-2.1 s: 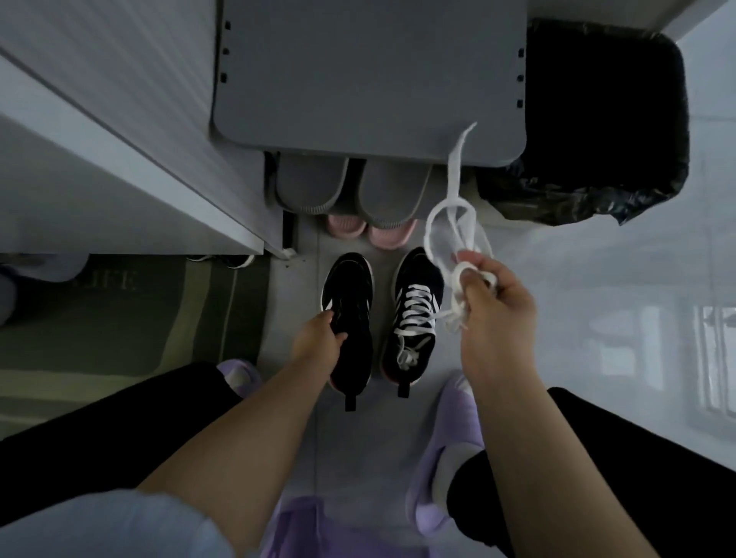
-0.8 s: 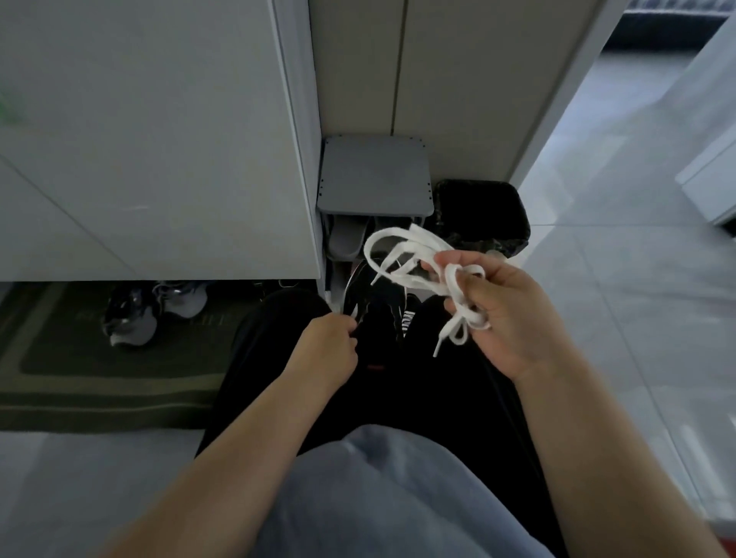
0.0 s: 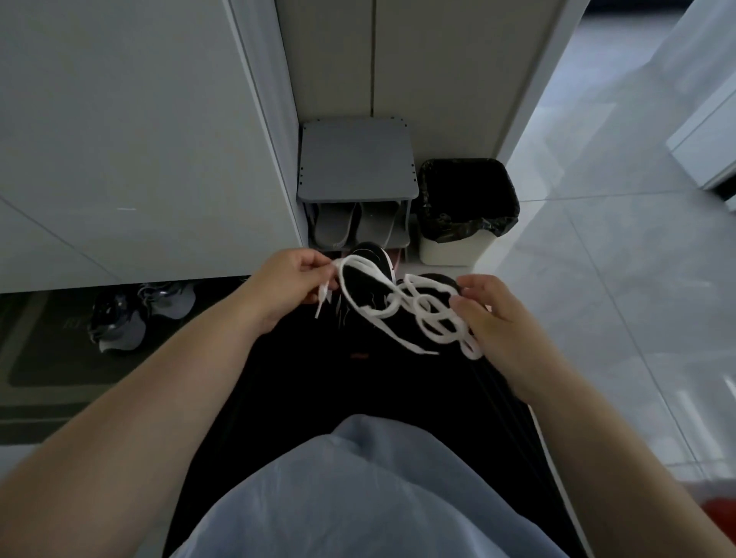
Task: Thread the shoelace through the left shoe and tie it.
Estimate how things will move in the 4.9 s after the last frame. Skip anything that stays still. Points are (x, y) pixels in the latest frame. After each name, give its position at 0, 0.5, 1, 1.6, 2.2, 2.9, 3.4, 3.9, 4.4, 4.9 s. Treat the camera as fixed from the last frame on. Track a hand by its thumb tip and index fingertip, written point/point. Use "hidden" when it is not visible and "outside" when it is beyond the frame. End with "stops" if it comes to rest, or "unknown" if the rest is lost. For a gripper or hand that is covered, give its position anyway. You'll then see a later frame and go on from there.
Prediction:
white shoelace: (400, 301) (383, 300) (359, 286) (384, 245) (394, 264) (370, 251) (371, 255) (372, 259) stops
left hand: (336, 268)/(343, 272) (333, 271)/(340, 268) (324, 272)/(331, 260) (328, 255)/(337, 238) (334, 266)/(328, 268) (341, 272)/(330, 242) (344, 284)/(350, 246) (340, 285)/(339, 243) (336, 283)/(341, 246) (326, 306)/(311, 241)
right hand: (451, 295)/(449, 277) (395, 350)/(361, 351) (373, 335)/(374, 339) (404, 254)/(404, 260) (401, 262)/(395, 262) (377, 277)/(371, 291) (375, 272)/(368, 281) (370, 277)/(365, 285) (369, 284)/(370, 286) (360, 285)/(369, 298)

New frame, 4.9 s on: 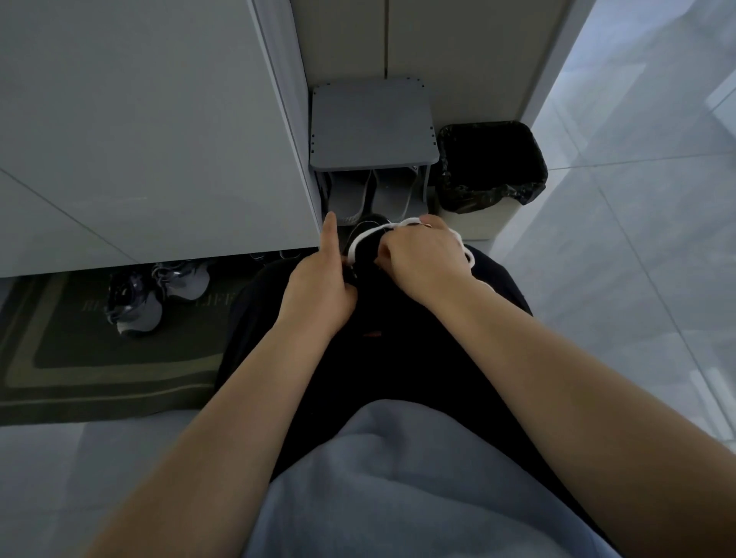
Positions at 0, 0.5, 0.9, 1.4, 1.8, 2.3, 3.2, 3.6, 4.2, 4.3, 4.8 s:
black sneaker with white trim: (373, 289) (377, 289) (371, 280) (372, 275) (375, 278) (374, 276) (372, 271) (373, 273) (367, 275) (369, 275) (360, 272)
white shoelace: (400, 225) (418, 226) (411, 215) (407, 208) (406, 213) (399, 213) (397, 212) (402, 213) (407, 210) (399, 205) (422, 243)
left hand: (346, 274)/(328, 204) (349, 274)/(337, 199) (342, 269)/(346, 200) (372, 256)/(368, 245) (374, 259)/(376, 250) (376, 261)/(376, 251) (370, 263)/(371, 251) (360, 255)/(367, 241) (359, 273)/(357, 244) (368, 275)/(363, 249) (326, 279)/(348, 266)
right hand: (382, 252)/(391, 266) (394, 257)/(393, 266) (386, 252)/(379, 250) (404, 237)/(394, 234) (400, 239)/(389, 243) (389, 235)/(378, 247) (376, 246)/(376, 260) (361, 268)/(373, 244) (371, 242)/(359, 243) (377, 231)/(368, 230) (348, 303)/(340, 300)

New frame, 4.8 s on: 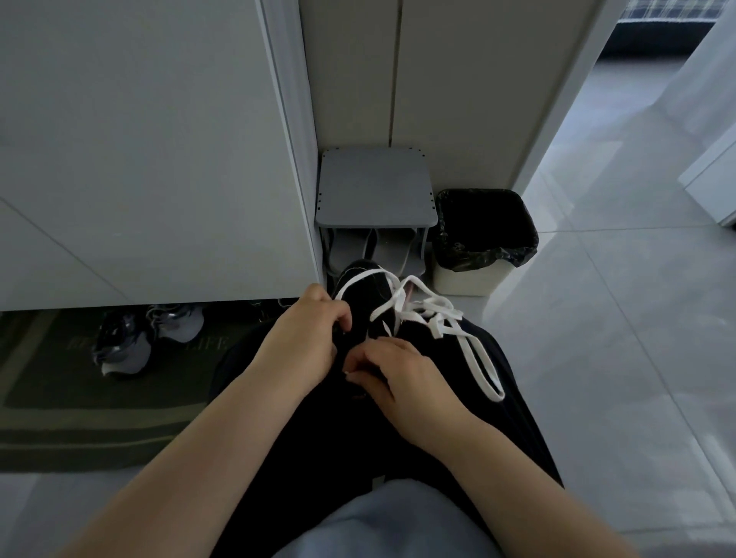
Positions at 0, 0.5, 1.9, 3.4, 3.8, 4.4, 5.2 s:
black sneaker with white trim: (362, 336) (357, 337) (381, 350) stops
white shoelace: (423, 311) (412, 305) (418, 308) (369, 322) (423, 317) (446, 321) (484, 216)
left hand: (327, 339)/(349, 327) (334, 311)/(345, 308) (357, 318)/(362, 317) (340, 302)/(351, 306) (290, 294)/(302, 291) (364, 323)/(345, 320) (374, 331)/(359, 331)
right hand: (348, 366)/(340, 363) (353, 382)/(346, 377) (371, 351)/(365, 347) (365, 293)/(358, 269) (387, 301)/(413, 309) (382, 299)/(383, 300) (640, 7)/(702, 32)

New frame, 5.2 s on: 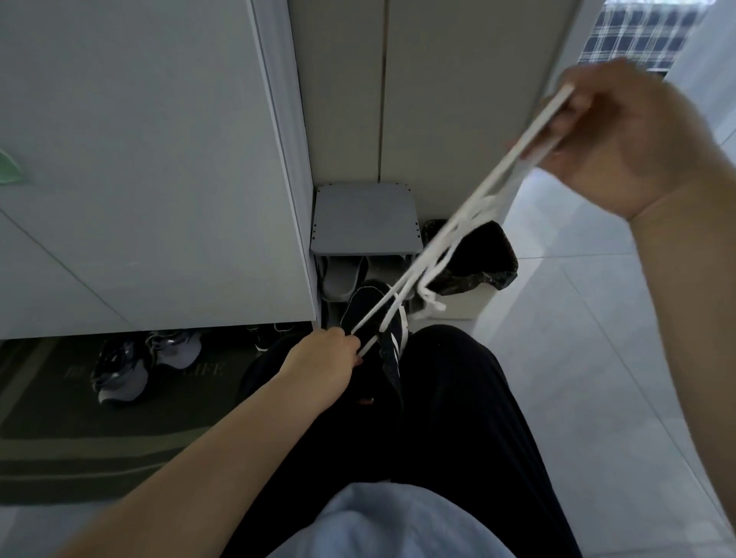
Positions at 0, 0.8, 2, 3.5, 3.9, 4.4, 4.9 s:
white shoelace: (449, 242) (380, 333) (388, 319) (366, 317) (332, 381) (347, 392) (341, 394)
left hand: (362, 345)/(349, 347) (394, 404)/(398, 442) (323, 335)/(309, 361) (381, 395)/(370, 410) (320, 346)/(299, 376) (345, 422)/(319, 445) (336, 473)/(301, 489)
right hand: (542, 93)/(577, 113) (398, 309)/(398, 307) (367, 210)/(369, 263) (378, 306)/(394, 298) (378, 256)/(393, 263) (368, 314)/(369, 319) (370, 309)/(365, 315)

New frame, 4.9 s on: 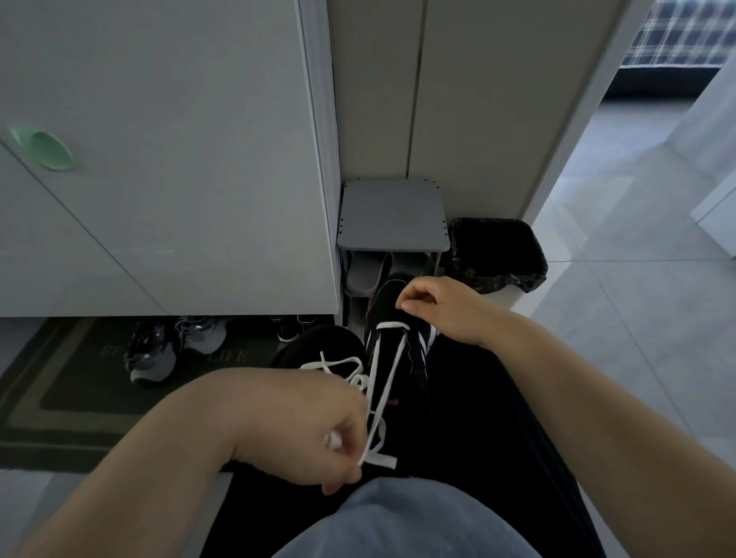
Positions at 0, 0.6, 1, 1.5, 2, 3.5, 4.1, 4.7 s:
white shoelace: (373, 387) (366, 402) (350, 389) (398, 314) (386, 372) (423, 359) (390, 352) (340, 331)
left hand: (367, 465)/(332, 477) (360, 415)/(362, 452) (371, 379)/(360, 379) (353, 333)/(349, 355) (249, 330)/(283, 346) (392, 348)/(374, 380) (397, 366)/(381, 351) (307, 301)/(300, 306)
right hand: (399, 304)/(393, 310) (401, 369)/(390, 375) (362, 345)/(365, 356) (596, 220)/(617, 254) (494, 369)/(501, 372) (479, 324)/(474, 340) (421, 360)/(403, 366) (426, 330)/(401, 317)

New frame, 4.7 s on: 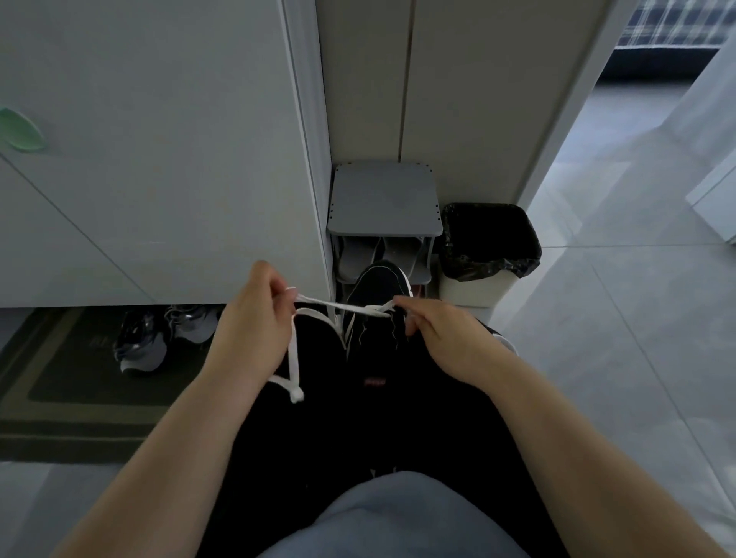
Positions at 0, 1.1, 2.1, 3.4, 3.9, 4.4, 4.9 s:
white shoelace: (327, 316) (304, 328) (393, 315) (397, 312) (357, 328) (337, 340) (314, 358)
left hand: (292, 285)/(284, 291) (394, 317)/(392, 313) (339, 305)/(349, 334) (368, 316)/(372, 331) (371, 377)/(357, 398) (347, 365)/(330, 389) (345, 435)/(306, 448)
right hand: (415, 314)/(390, 302) (406, 302)/(408, 296) (410, 301)/(431, 327) (425, 316)/(447, 323) (434, 311)/(436, 336) (408, 318)/(394, 310) (388, 341)/(390, 307)

